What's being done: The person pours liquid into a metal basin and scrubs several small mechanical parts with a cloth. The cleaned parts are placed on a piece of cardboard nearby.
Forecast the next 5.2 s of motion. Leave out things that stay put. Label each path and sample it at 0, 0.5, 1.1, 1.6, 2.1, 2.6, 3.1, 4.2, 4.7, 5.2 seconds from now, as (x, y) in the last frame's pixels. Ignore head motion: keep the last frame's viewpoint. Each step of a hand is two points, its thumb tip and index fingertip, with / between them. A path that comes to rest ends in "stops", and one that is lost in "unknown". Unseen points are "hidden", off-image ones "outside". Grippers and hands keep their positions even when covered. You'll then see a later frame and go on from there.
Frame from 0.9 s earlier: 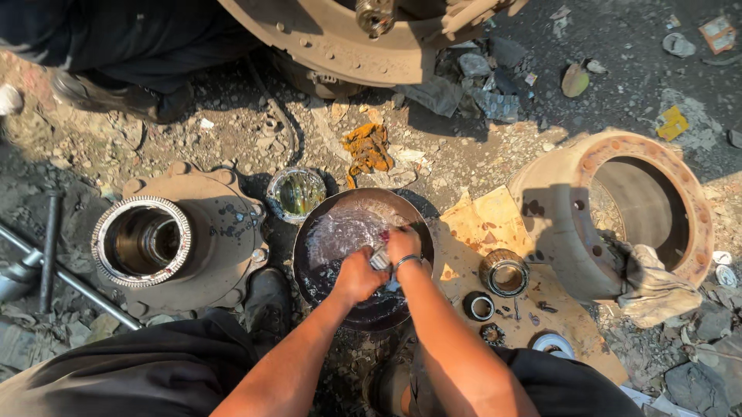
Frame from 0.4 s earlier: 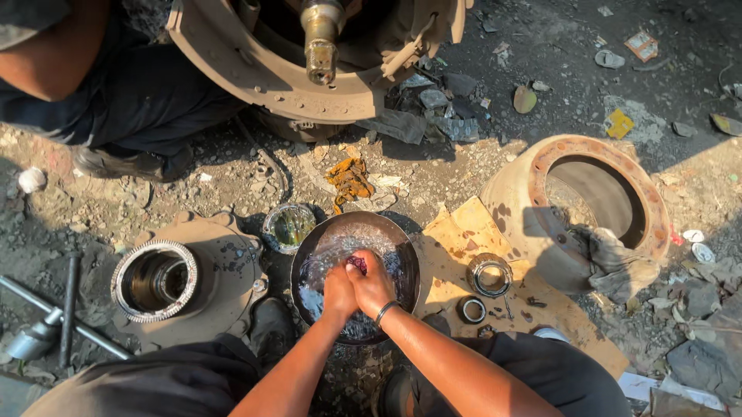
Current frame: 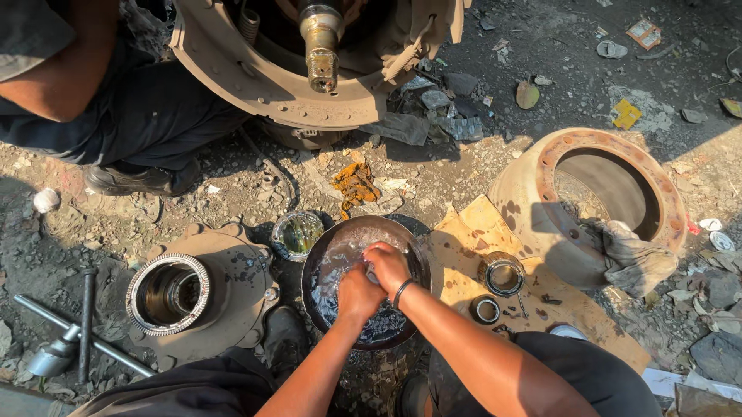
small steel roller bearing: (372, 273) (371, 274) hidden hidden hidden (372, 271) (379, 269) (347, 300) (346, 298) (342, 293)
red cleaning cloth: (366, 263) (363, 261) (360, 258) (367, 262) (368, 255) (372, 254) (377, 250) (382, 299) (376, 287) (382, 278)
left hand: (381, 288)/(365, 271) (379, 288)/(362, 275) (375, 274)/(362, 265) (377, 281)/(368, 272) (376, 283)/(367, 271) (382, 285)/(369, 266) (381, 285)/(372, 264) (354, 307)/(346, 302) (350, 305)/(333, 296) (347, 305)/(330, 295)
right hand: (368, 252)/(364, 252) (368, 250)/(368, 255) (359, 260)/(359, 256) (366, 265)/(367, 261) (372, 255)/(370, 255) (379, 246)/(373, 251) (383, 242)/(377, 250) (386, 296)/(387, 290) (373, 299)/(380, 296) (386, 274)/(387, 270)

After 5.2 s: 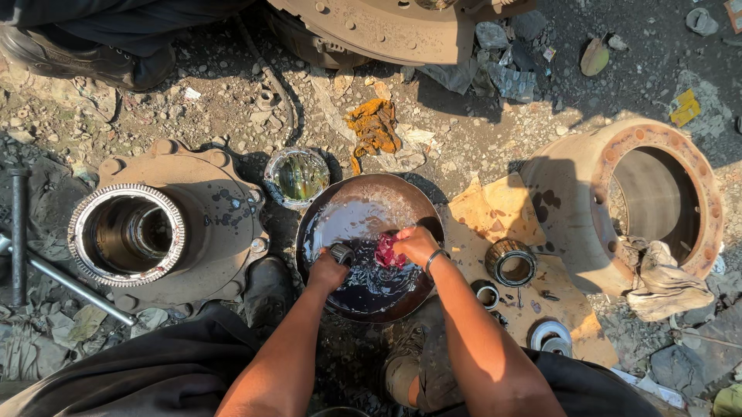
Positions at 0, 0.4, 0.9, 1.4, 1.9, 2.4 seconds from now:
small steel roller bearing: (340, 254) (342, 254) (343, 260) (341, 265) (344, 264) (349, 266)
red cleaning cloth: (388, 250) (392, 249) (392, 264) (384, 276) (367, 258) (365, 270)
left hand: (343, 268)/(325, 253) (343, 267)/(328, 256) (343, 271)/(327, 255) (344, 276)/(329, 260) (348, 273)/(339, 260) (354, 273)/(345, 266)
right hand: (394, 247)/(395, 242) (404, 226)/(410, 229) (401, 257)/(406, 249) (389, 269)/(391, 264) (366, 262)/(371, 254) (361, 270)/(369, 260)

